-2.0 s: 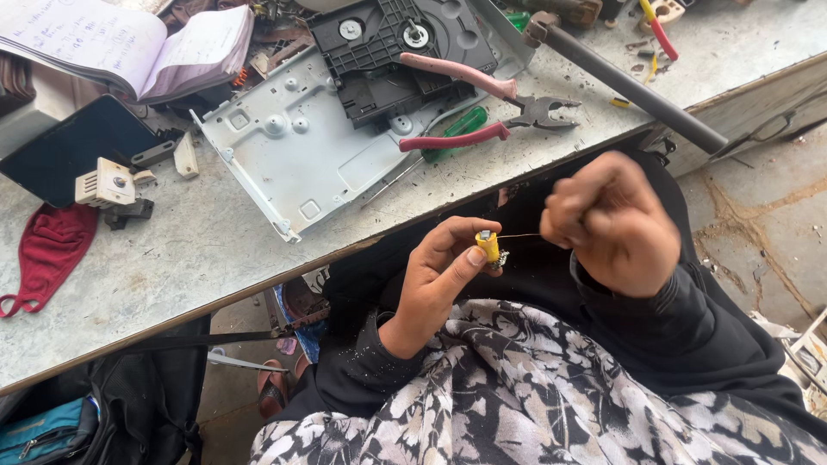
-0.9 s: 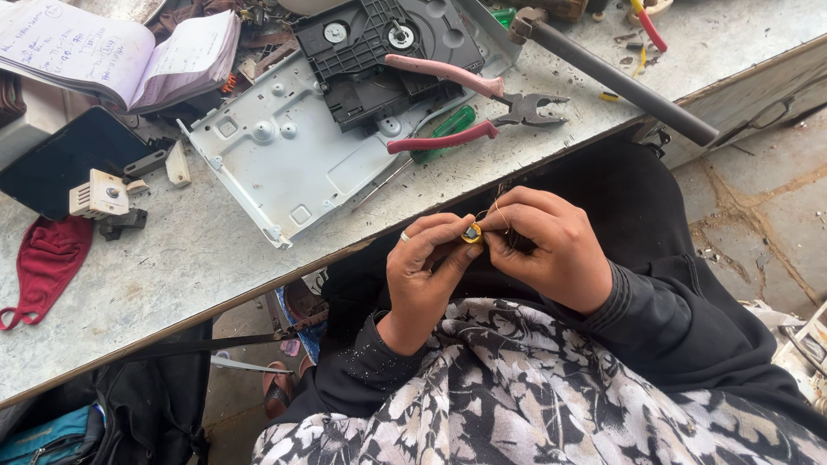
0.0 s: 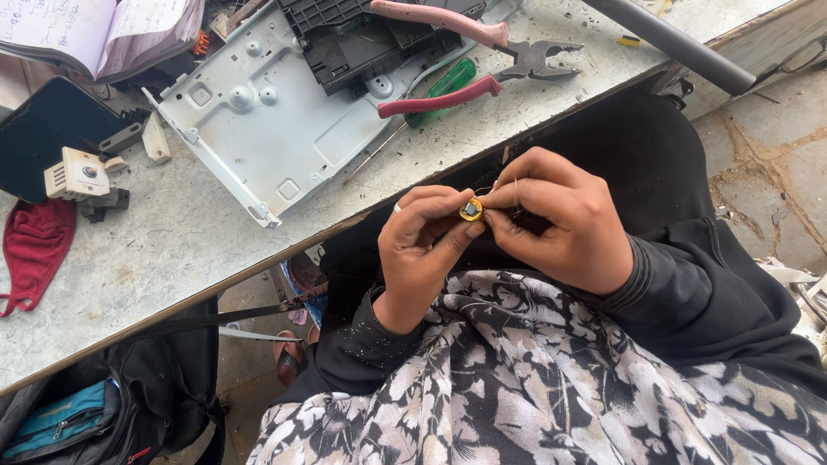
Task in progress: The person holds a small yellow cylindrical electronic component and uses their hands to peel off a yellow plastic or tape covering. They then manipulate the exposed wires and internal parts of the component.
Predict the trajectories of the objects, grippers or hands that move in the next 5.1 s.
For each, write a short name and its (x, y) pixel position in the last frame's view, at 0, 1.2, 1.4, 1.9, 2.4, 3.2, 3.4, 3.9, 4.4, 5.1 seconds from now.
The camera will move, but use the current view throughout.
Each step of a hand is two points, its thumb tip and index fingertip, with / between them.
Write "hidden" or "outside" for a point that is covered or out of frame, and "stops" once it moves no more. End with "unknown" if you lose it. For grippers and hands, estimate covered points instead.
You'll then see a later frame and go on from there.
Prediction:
small yellow cylindrical transformer coil: (472, 211) (483, 219) (478, 221) (477, 227) (482, 235) (478, 222) (476, 219) (476, 223) (478, 226) (471, 219)
thin copper wire: (514, 191) (507, 197) (521, 166) (539, 194) (534, 199) (514, 196) stops
left hand: (477, 225)/(466, 198) (483, 234)/(477, 208) (466, 230)/(477, 198) (467, 235)/(475, 204) (478, 247)/(479, 215) (488, 235)/(473, 209) (485, 232)/(470, 207) (485, 239)/(468, 212) (486, 241)/(467, 214) (478, 235)/(459, 207)
right hand: (491, 215)/(487, 197) (495, 209)/(496, 199) (510, 216)/(497, 211) (515, 223)/(501, 211) (511, 233)/(496, 224) (492, 225)/(491, 207) (492, 222)/(490, 209) (491, 227)/(480, 210) (493, 214)/(482, 208) (496, 218)/(480, 203)

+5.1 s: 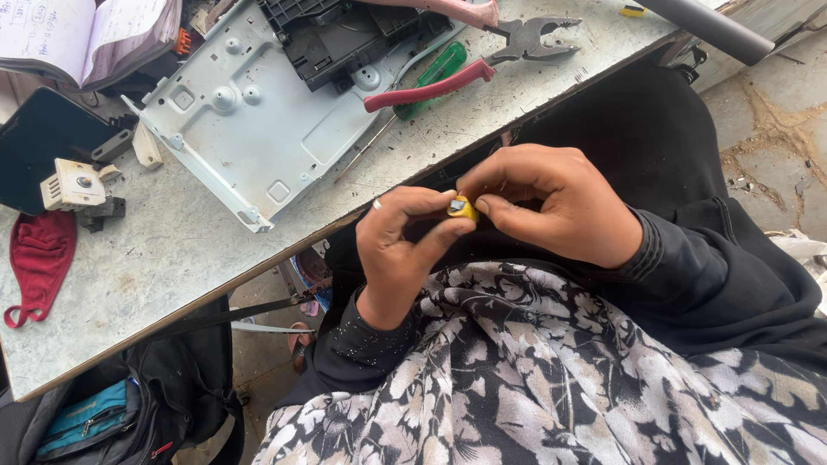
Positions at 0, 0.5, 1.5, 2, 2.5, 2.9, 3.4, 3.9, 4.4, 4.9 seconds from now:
small yellow cylindrical transformer coil: (461, 208) (461, 216) (453, 198) (448, 199) (441, 200) (447, 203) (445, 199) (414, 183) hidden hidden
strip of yellow tape: hidden hidden hidden hidden hidden (468, 186) (464, 191) (538, 124) (473, 208) (484, 206)
thin copper wire: (504, 178) (498, 192) (500, 173) (506, 169) (501, 172) (521, 147) (511, 156) (511, 158) (512, 161) (537, 183)
left hand: (471, 225)/(449, 197) (473, 234)/(448, 214) (451, 209)/(444, 187) (454, 213)/(449, 183) (464, 221)/(448, 183) (450, 215)/(459, 187) (454, 208)/(460, 180) (414, 182)/(438, 165) (485, 231)/(472, 203) (468, 228)/(464, 227)
right hand: (487, 206)/(470, 191) (480, 218)/(477, 206) (468, 213)/(465, 186) (475, 195)/(472, 187) (474, 202)/(471, 191) (494, 177)/(489, 176) (485, 187)/(485, 182) (557, 86)/(561, 81) (485, 192)/(485, 177) (511, 206)/(481, 166)

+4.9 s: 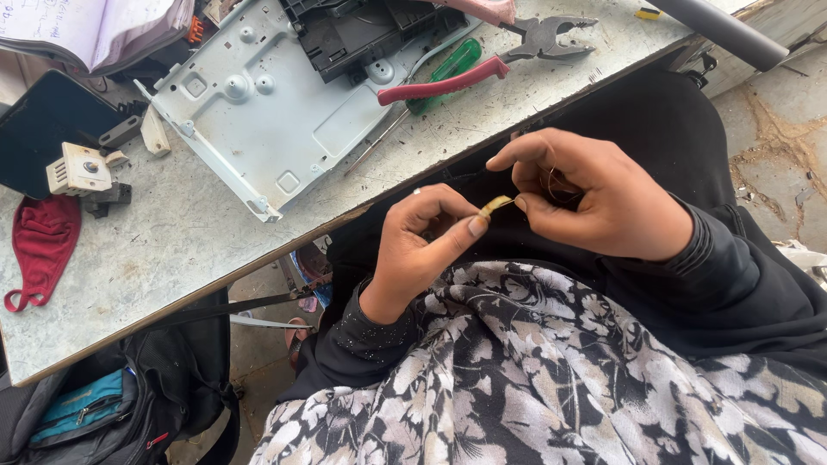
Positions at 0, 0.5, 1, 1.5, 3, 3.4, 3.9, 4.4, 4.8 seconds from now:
small yellow cylindrical transformer coil: hidden hidden (436, 235) (453, 214) (466, 215) (470, 209) stops
strip of yellow tape: (496, 204) (482, 229) (547, 158) hidden hidden hidden hidden hidden hidden
thin copper wire: (552, 182) (641, 87) hidden hidden (598, 216) (595, 209) (597, 214) (592, 215) (596, 220)
left hand: (479, 226)/(475, 225) (466, 241)/(460, 246) (412, 165)/(466, 157) (404, 187)/(440, 160) (472, 236)/(454, 197) (474, 233)/(458, 191) (471, 229)/(450, 195) (475, 228)/(453, 179) (474, 225)/(447, 183)
right hand: (524, 204)/(495, 164) (581, 128)/(573, 113) (512, 178)/(524, 108) (448, 240)/(449, 195) (497, 218)/(487, 194) (493, 220)/(486, 192) (495, 222)/(486, 192) (494, 223)/(489, 195) (493, 218)/(496, 191)

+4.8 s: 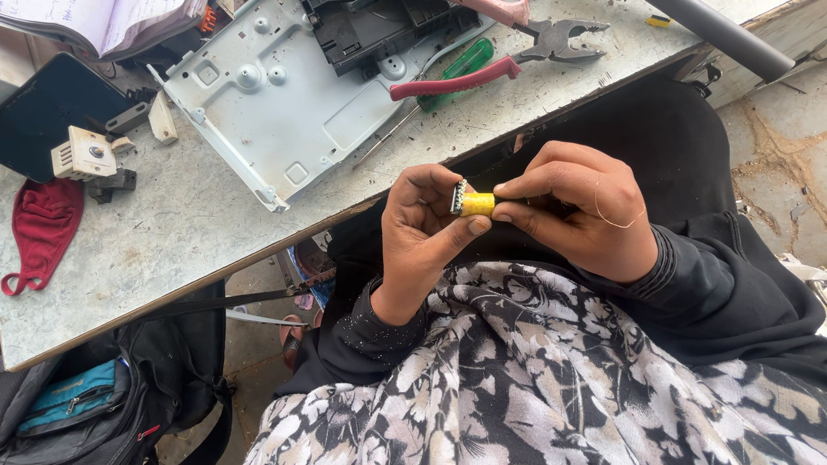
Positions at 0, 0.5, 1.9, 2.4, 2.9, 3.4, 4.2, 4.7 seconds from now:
small yellow cylindrical transformer coil: (473, 203) (473, 204) (477, 195) (485, 201) (493, 201) (484, 193) (481, 202) (484, 208)
thin copper wire: (605, 220) (599, 217) (587, 206) (589, 232) (585, 253) (590, 199) (574, 230) (585, 222)
left hand: (482, 221)/(457, 179) (482, 221)/(453, 184) (479, 217)/(470, 174) (496, 232)/(482, 184) (486, 231)/(478, 205) (487, 218)/(470, 203) (487, 216)/(474, 189) (491, 224)/(484, 193)
right hand: (501, 215)/(507, 187) (499, 215)/(493, 184) (496, 211)/(491, 182) (500, 217)/(506, 188) (504, 218)/(507, 197) (502, 208)/(498, 189) (500, 209)/(490, 183) (514, 212)/(495, 194)

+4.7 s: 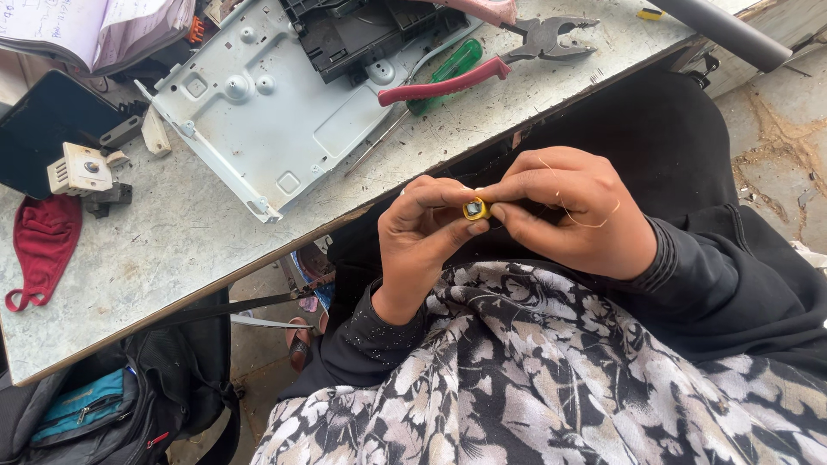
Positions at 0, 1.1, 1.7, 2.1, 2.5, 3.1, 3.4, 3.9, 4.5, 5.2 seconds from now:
small yellow cylindrical transformer coil: (474, 209) (491, 219) (492, 219) (482, 210) (488, 212) (488, 208) (496, 212) (471, 204) (488, 211) (478, 207)
thin copper wire: (575, 221) (572, 212) (569, 208) (577, 214) (573, 205) (578, 204) (576, 199) (576, 222) (550, 220) (561, 225)
left hand: (482, 225)/(473, 195) (494, 233)/(486, 206) (495, 232)/(487, 206) (488, 225)/(477, 199) (492, 227)/(484, 201) (492, 221)/(484, 197) (498, 228)/(492, 204) (476, 219)/(465, 193) (494, 227)/(483, 203) (486, 223)/(471, 204)
right hand: (503, 213)/(484, 195) (499, 205)/(497, 197) (499, 202)/(497, 196) (500, 213)/(491, 196) (502, 205)/(499, 200) (506, 207)/(502, 199) (505, 201)/(498, 193) (498, 206)/(483, 187) (508, 214)/(508, 204) (499, 211)/(498, 194)

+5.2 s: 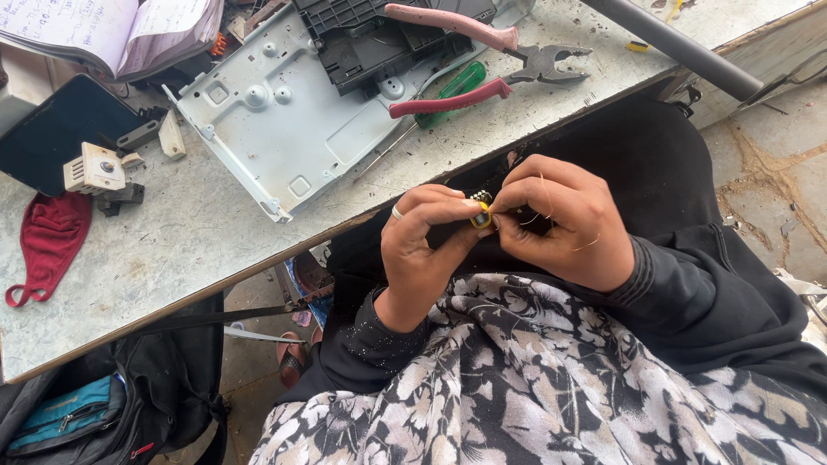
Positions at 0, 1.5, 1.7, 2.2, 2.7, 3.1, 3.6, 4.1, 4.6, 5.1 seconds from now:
small yellow cylindrical transformer coil: (481, 214) (483, 207) (483, 205) (475, 205) (489, 211) (544, 161) (555, 158) (548, 169) (508, 223) (493, 243)
thin copper wire: (558, 232) (542, 221) (539, 217) (554, 218) (552, 216) (629, 203) (665, 194) (648, 201) (608, 230) hidden
left hand: (487, 231)/(475, 212) (489, 225)/(478, 208) (483, 221)/(478, 203) (486, 219)/(471, 197) (493, 220)/(490, 196) (460, 355)/(440, 312) (489, 393)/(473, 349) (493, 392)/(476, 346) (506, 252)/(494, 213) (499, 256)/(492, 228)
right hand: (500, 219)/(500, 202) (500, 219)/(502, 199) (498, 219)/(499, 196) (495, 214)/(489, 196) (502, 215)/(505, 198) (565, 167)/(565, 148) (568, 159)/(576, 154) (557, 168)/(565, 163) (525, 226)/(522, 211) (515, 184)/(520, 173)

